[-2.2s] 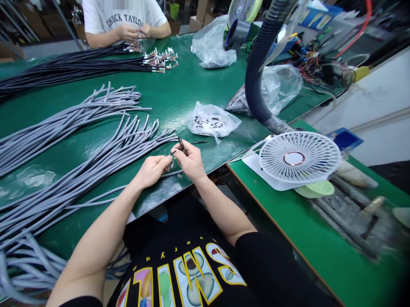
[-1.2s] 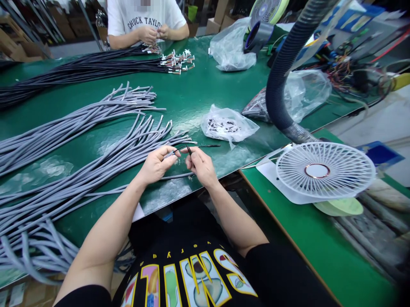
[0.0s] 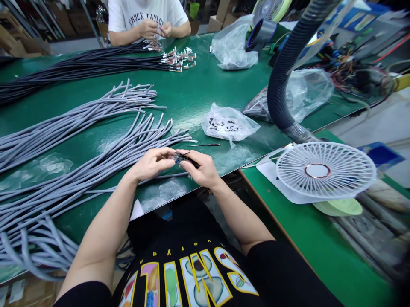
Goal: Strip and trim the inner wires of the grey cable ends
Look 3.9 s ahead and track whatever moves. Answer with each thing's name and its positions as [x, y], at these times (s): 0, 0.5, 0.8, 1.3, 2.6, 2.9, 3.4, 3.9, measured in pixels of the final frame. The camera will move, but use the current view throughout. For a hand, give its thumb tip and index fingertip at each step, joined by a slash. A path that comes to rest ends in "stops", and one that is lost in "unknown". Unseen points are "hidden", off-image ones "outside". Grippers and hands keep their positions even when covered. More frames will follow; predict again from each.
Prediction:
black snips: [188, 159] [175, 157] [175, 155] [178, 148] [189, 157] [217, 143] [206, 153] [203, 152]
grey cable: [106, 191] [108, 191] [109, 191] [114, 191] [114, 188] [114, 189] [107, 193] hidden
left hand: [177, 162]/[178, 160] [174, 153]/[173, 155] [171, 147]/[169, 151] [170, 144]/[166, 146] [183, 161]/[184, 163] [187, 169]/[187, 163] [177, 172]/[173, 171] unknown
right hand: [181, 163]/[174, 153] [170, 163]/[170, 158] [169, 161]/[169, 156] [167, 151]/[169, 156] [181, 158]/[182, 157] [204, 143]/[204, 146] [203, 155]/[201, 150] [202, 155]/[201, 151]

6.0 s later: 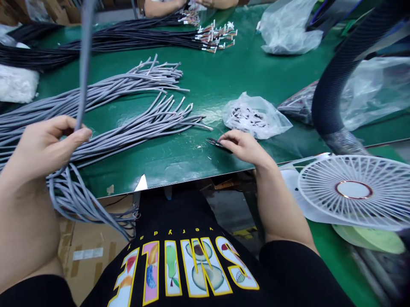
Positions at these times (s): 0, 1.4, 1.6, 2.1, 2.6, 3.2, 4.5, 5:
grey cable: [83, 94] [113, 173] [114, 175] [113, 176] stops
left hand: [98, 129]/[93, 132] [212, 138]/[211, 146] [214, 142]/[218, 141] [211, 143]/[216, 137] [209, 144]/[214, 139] [212, 152]/[218, 148] [207, 150]/[210, 150] [203, 140]/[204, 147]
right hand: [221, 143]/[217, 144] [235, 147]/[227, 141] [229, 151]/[222, 141] [228, 151]/[220, 139] [227, 151]/[220, 139] [223, 150]/[216, 148] [220, 149]/[215, 153] [217, 158]/[209, 155]

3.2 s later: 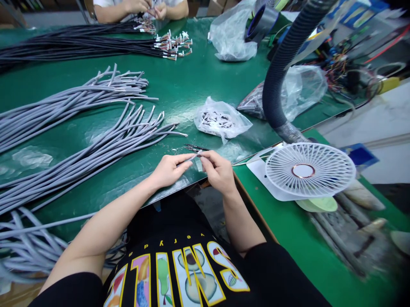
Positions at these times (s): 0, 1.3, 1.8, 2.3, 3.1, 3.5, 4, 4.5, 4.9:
thin black pick tool: hidden [197, 156] [192, 159] [192, 156] [184, 179] [193, 157] [191, 155] [196, 166] [202, 159]
left hand: [191, 162]/[196, 156] [187, 160]/[189, 158] [181, 151]/[183, 156] [182, 153]/[184, 156] [179, 152]/[180, 157] [183, 146]/[181, 156] [181, 146]/[180, 156] [182, 148]/[184, 160] [183, 154]/[181, 159]
right hand: [202, 159]/[194, 157] [198, 157]/[195, 161] [198, 168]/[189, 165] [198, 161]/[190, 156] [190, 172]/[183, 174] [198, 161]/[192, 159] [195, 158]/[189, 158] [201, 169]/[192, 171] [208, 164]/[202, 163]

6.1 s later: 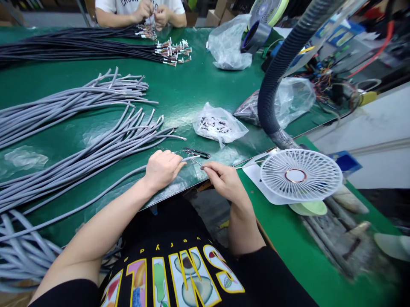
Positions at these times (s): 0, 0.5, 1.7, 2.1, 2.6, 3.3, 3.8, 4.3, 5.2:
thin black pick tool: [201, 167] [194, 164] [199, 167] [199, 169] [199, 168] [199, 167] hidden hidden [208, 178]
grey cable: [95, 200] [95, 197] [94, 194] [95, 195] [95, 195] [93, 195] [98, 192] [99, 208] [95, 210]
left hand: [186, 162]/[178, 164] [188, 165]/[179, 168] [185, 163]/[188, 162] [186, 166]/[190, 166] [186, 167]/[189, 165] [184, 166]/[193, 164] [185, 163]/[192, 158] [187, 155]/[190, 151] [192, 172]/[195, 157]
right hand: [205, 168]/[200, 170] [198, 166]/[195, 172] [206, 170]/[197, 167] [206, 172]/[197, 171] [202, 169]/[196, 172] [201, 167]/[195, 169] [193, 166]/[189, 158] [186, 161]/[180, 160] [202, 171]/[198, 175]

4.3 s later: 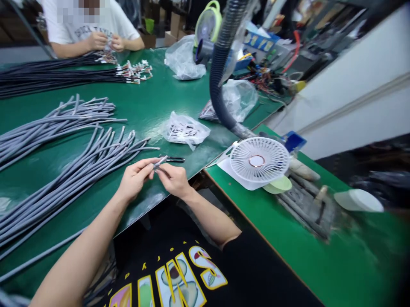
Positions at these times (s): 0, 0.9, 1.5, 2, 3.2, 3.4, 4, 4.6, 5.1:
thin black pick tool: hidden [176, 182] [188, 172] [176, 176] [176, 166] [183, 158] [162, 174] [167, 162] [158, 169]
grey cable: [67, 240] [65, 245] [63, 246] [64, 247] [48, 252] [48, 255] [52, 251] [48, 253] [49, 254]
left hand: [156, 165]/[161, 161] [165, 180]/[167, 166] [162, 175]/[162, 162] [164, 180]/[165, 163] [146, 164]/[147, 154] [144, 163]/[143, 151] [153, 168]/[154, 158] [146, 164]/[148, 152] [150, 165]/[153, 156]
right hand: [158, 171]/[153, 171] [175, 177]/[173, 181] [172, 176]/[174, 175] [171, 172]/[174, 178] [161, 167]/[163, 176] [163, 165]/[163, 160] [159, 166]/[157, 170] [156, 165]/[155, 174] [155, 165]/[151, 166]

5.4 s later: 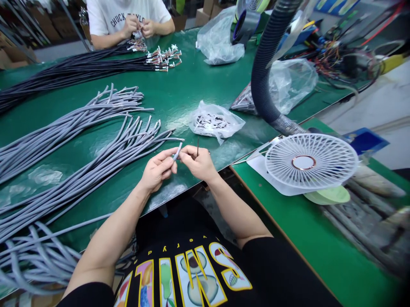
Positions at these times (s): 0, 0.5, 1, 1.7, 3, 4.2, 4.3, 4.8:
black snips: [195, 152] [195, 152] [195, 152] [196, 148] [184, 155] [191, 136] [184, 144] [185, 166]
thin black pick tool: [197, 148] [200, 147] [181, 158] [186, 163] [186, 163] [186, 163] [186, 163] hidden
grey cable: [91, 221] [85, 228] [89, 224] [86, 221] [91, 219] [93, 202] stops
left hand: [175, 159]/[181, 151] [177, 152]/[176, 152] [168, 143]/[169, 148] [175, 148]/[176, 158] [178, 153]/[180, 164] [187, 157]/[183, 172] [184, 156]/[181, 169] [190, 160]/[179, 174]
right hand: [180, 154]/[180, 162] [194, 155]/[193, 152] [180, 159]/[177, 159] [198, 151]/[198, 151] [193, 165]/[186, 156] [205, 142]/[198, 131] [195, 150]/[190, 143] [193, 166]/[196, 169]

